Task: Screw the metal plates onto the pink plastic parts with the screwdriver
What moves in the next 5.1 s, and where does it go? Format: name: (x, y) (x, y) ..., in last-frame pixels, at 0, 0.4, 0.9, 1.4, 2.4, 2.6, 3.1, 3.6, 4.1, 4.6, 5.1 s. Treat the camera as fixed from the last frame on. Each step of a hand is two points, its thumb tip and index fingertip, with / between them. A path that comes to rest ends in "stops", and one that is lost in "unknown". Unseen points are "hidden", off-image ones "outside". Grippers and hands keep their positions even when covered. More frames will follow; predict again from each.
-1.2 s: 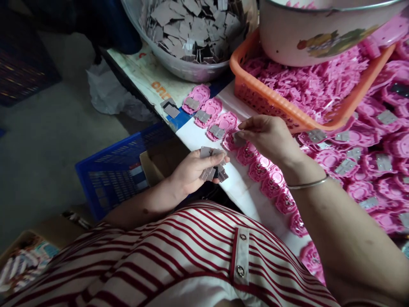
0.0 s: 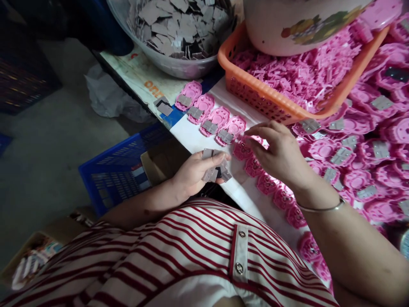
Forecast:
bunch of grey metal plates: (215, 167) (217, 172) (217, 169) (215, 169) (222, 188) (224, 205) (226, 202) (227, 198) (226, 197) (228, 205) (225, 215)
grey metal plate: hidden hidden (231, 160) (244, 148) (241, 153) stops
grey metal plate: hidden hidden hidden hidden hidden hidden (244, 182) (243, 190) (259, 173) (251, 167) (252, 171)
left hand: (228, 154)/(228, 156) (229, 157)/(230, 154) (230, 156)/(228, 157) (227, 156)/(226, 155) (232, 169)/(241, 162) (247, 193)/(252, 174) (238, 177)/(244, 184) (244, 186)/(247, 182) (242, 183)/(246, 180) (249, 193)/(249, 201) (247, 196)/(256, 197)
right hand: (246, 139)/(240, 137) (226, 159)/(230, 165) (230, 160)/(236, 163) (242, 149)/(247, 155) (230, 173)/(234, 188) (234, 185)/(238, 198) (255, 186)/(252, 189) (248, 202)/(247, 188) (265, 178)/(265, 174) (257, 175)/(254, 174) (263, 215)/(259, 207)

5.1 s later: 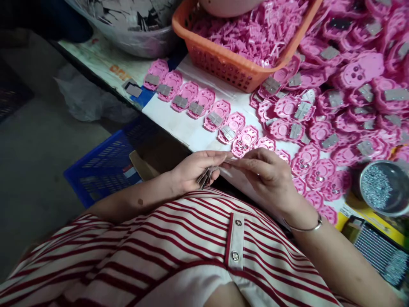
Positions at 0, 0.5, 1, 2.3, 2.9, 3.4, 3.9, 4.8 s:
bunch of grey metal plates: (206, 177) (210, 181) (213, 178) (240, 178) (238, 170) (237, 172) (241, 181) (242, 176)
grey metal plate: (230, 159) (238, 163) (244, 147) (240, 151) stops
grey metal plate: hidden hidden hidden (256, 172) (255, 163) (272, 165) (255, 166) (266, 160)
left hand: (224, 156)/(232, 155) (234, 162)/(235, 162) (235, 155)/(232, 157) (252, 166)/(252, 166) (249, 162)/(253, 160) (246, 163)/(245, 161) (259, 178)/(252, 175) (255, 173)/(245, 168)
right hand: (236, 164)/(233, 159) (241, 160)/(244, 167) (247, 149)/(246, 157) (257, 175)/(258, 166) (264, 164)/(265, 166) (280, 168)/(278, 168) (260, 170)/(258, 165) (268, 156)/(263, 154)

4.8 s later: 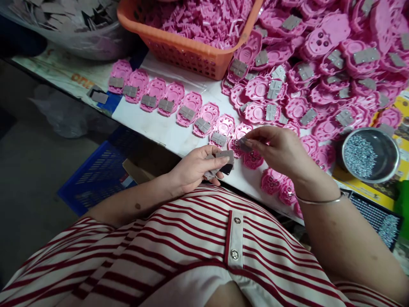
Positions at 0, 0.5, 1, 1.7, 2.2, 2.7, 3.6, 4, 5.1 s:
bunch of grey metal plates: (220, 164) (220, 168) (222, 174) (226, 174) (227, 173) (229, 182) (243, 207) (239, 197) (259, 208)
grey metal plate: (245, 144) (240, 148) (235, 152) stops
grey metal plate: hidden (229, 155) (245, 164) (256, 161) (242, 164) (251, 166) stops
grey metal plate: hidden hidden hidden hidden hidden hidden (266, 205) (272, 188) hidden
black metal plate: (226, 169) (228, 170) (230, 169) (231, 170) (234, 169) (234, 176) (242, 201) (244, 188) (265, 188)
left hand: (232, 159)/(223, 156) (233, 157)/(229, 158) (238, 162)/(231, 163) (240, 166)/(236, 163) (238, 164)/(235, 160) (242, 172)/(241, 170) (260, 200)/(261, 203) (256, 187)/(259, 185) (284, 208)/(276, 205)
right hand: (246, 140)/(242, 138) (235, 148)/(234, 151) (254, 173)/(248, 170) (263, 163)/(263, 160) (251, 166)/(249, 165) (266, 188)/(259, 179) (276, 199)/(272, 200) (279, 182)/(277, 186) (290, 211)/(283, 205)

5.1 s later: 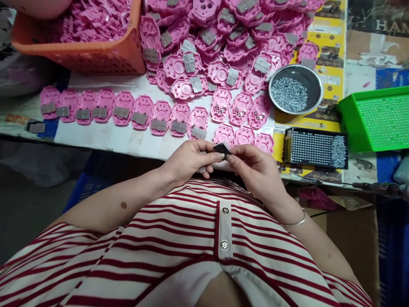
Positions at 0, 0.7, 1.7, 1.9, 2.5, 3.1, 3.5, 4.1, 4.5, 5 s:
bunch of grey metal plates: (206, 164) (212, 159) (217, 165) (222, 168) (223, 166) (213, 162) (207, 154) (205, 149) (196, 132) (200, 132)
black metal plate: (222, 149) (239, 150) stops
grey metal plate: hidden hidden (276, 156) (269, 160) (262, 160) stops
grey metal plate: hidden hidden (227, 159) (233, 160) (236, 157) (227, 149) (234, 139) (235, 111) (223, 105) (220, 110)
left hand: (227, 154)/(221, 155) (225, 158)/(222, 140) (228, 158)/(224, 161) (231, 161)/(229, 163) (233, 160)/(229, 163) (233, 148)/(228, 156) (226, 131)/(226, 142) (221, 127)/(221, 129) (185, 92)/(208, 105) (189, 100)/(211, 108)
right hand: (227, 154)/(226, 152) (240, 146)/(239, 144) (285, 158)/(283, 161) (281, 159)/(280, 165) (265, 161)/(266, 170) (243, 157)/(231, 153) (240, 134)/(239, 135) (232, 114)/(231, 112) (224, 103)/(226, 101) (202, 135)/(208, 131)

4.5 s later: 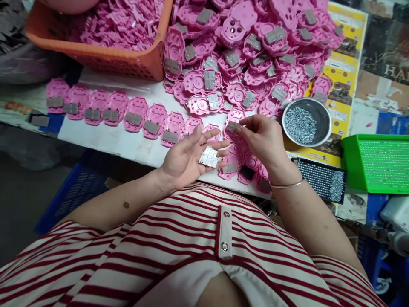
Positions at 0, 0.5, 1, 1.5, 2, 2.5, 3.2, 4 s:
bunch of grey metal plates: (208, 157) (212, 157) (215, 156) (218, 164) (218, 165) (220, 161) (211, 172) (215, 175)
grey metal plate: hidden hidden (239, 146) (237, 148) (260, 137) (250, 137) (253, 141) (253, 141)
grey metal plate: hidden hidden hidden hidden hidden hidden (235, 160) (243, 163)
left hand: (205, 120)/(223, 131) (206, 127)/(225, 133) (214, 150)/(221, 146) (220, 158)/(226, 152) (220, 159)/(225, 154) (220, 159)/(224, 146) (221, 151)/(226, 163) (226, 164)/(228, 164)
right hand: (236, 126)/(238, 124) (213, 158)/(218, 154) (231, 147)/(231, 145) (238, 145)/(239, 144) (263, 135)/(265, 131) (256, 135)/(257, 132) (242, 159)/(241, 155) (251, 162)/(250, 155)

